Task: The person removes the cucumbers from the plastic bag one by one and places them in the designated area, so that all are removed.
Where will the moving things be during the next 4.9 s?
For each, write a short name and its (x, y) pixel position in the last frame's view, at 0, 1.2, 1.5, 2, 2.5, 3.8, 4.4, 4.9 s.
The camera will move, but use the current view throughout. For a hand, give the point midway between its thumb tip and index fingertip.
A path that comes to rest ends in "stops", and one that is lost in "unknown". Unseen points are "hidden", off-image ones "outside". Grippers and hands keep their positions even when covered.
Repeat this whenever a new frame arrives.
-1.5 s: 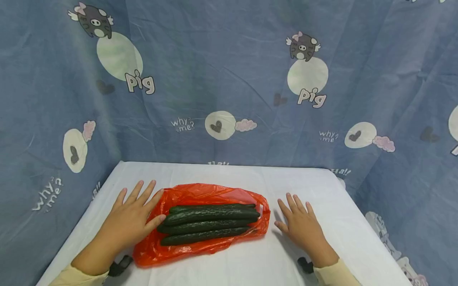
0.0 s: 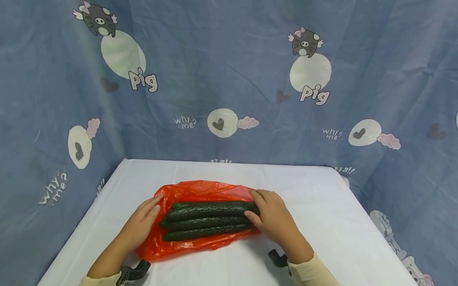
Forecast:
dark green cucumber: (210, 213) (210, 213) (210, 212) (211, 212) (213, 212) (245, 194) (264, 194) (274, 193)
right hand: (240, 200) (204, 208) (201, 212) (200, 212) (203, 211) (232, 193) (249, 192) (259, 190)

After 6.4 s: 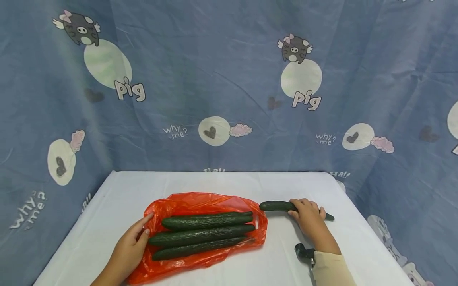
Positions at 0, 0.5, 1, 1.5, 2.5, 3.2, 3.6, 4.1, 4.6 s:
right hand: (281, 204) (286, 207) (287, 208) (275, 205) (209, 223) (187, 235) (187, 239) stops

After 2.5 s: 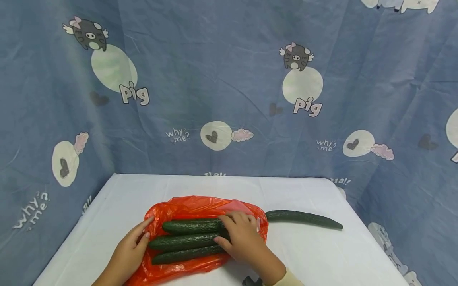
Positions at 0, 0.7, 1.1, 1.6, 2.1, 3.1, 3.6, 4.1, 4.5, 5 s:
dark green cucumber: (200, 240) (200, 240) (200, 241) (201, 241) (201, 241) (216, 224) (246, 215) (263, 214) (270, 214) (284, 213)
right hand: (209, 226) (188, 239) (187, 243) (189, 244) (190, 245) (210, 225) (229, 214) (245, 213) (252, 212) (267, 211)

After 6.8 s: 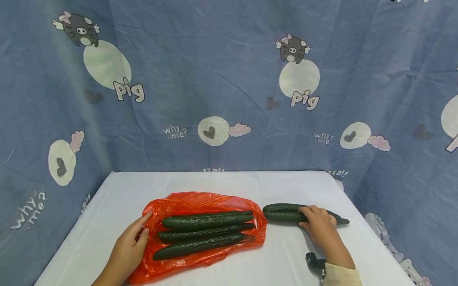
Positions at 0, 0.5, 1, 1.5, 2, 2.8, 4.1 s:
right hand: (291, 215) (292, 218) (287, 220) (276, 210) (243, 209) (209, 212) (192, 226)

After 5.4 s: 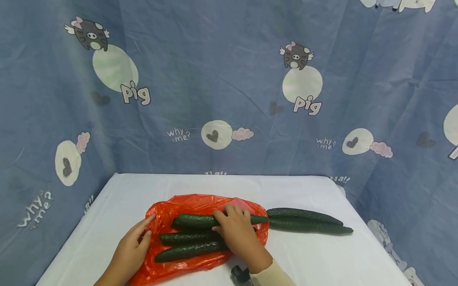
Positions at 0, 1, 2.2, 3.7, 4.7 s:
dark green cucumber: (220, 221) (254, 222) (277, 223) (304, 233) (307, 237)
right hand: (206, 223) (233, 222) (255, 221) (284, 233) (288, 236)

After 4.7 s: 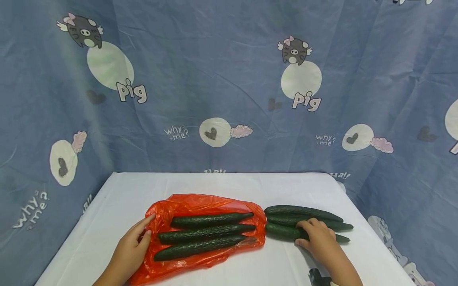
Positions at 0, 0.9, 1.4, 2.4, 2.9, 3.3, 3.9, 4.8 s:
dark green cucumber: (200, 247) (200, 247) (200, 247) (200, 247) (200, 248) (201, 248) (202, 246) (205, 235)
right hand: (287, 233) (250, 228) (216, 227) (195, 246) (196, 249) (197, 249) (198, 247) (200, 235)

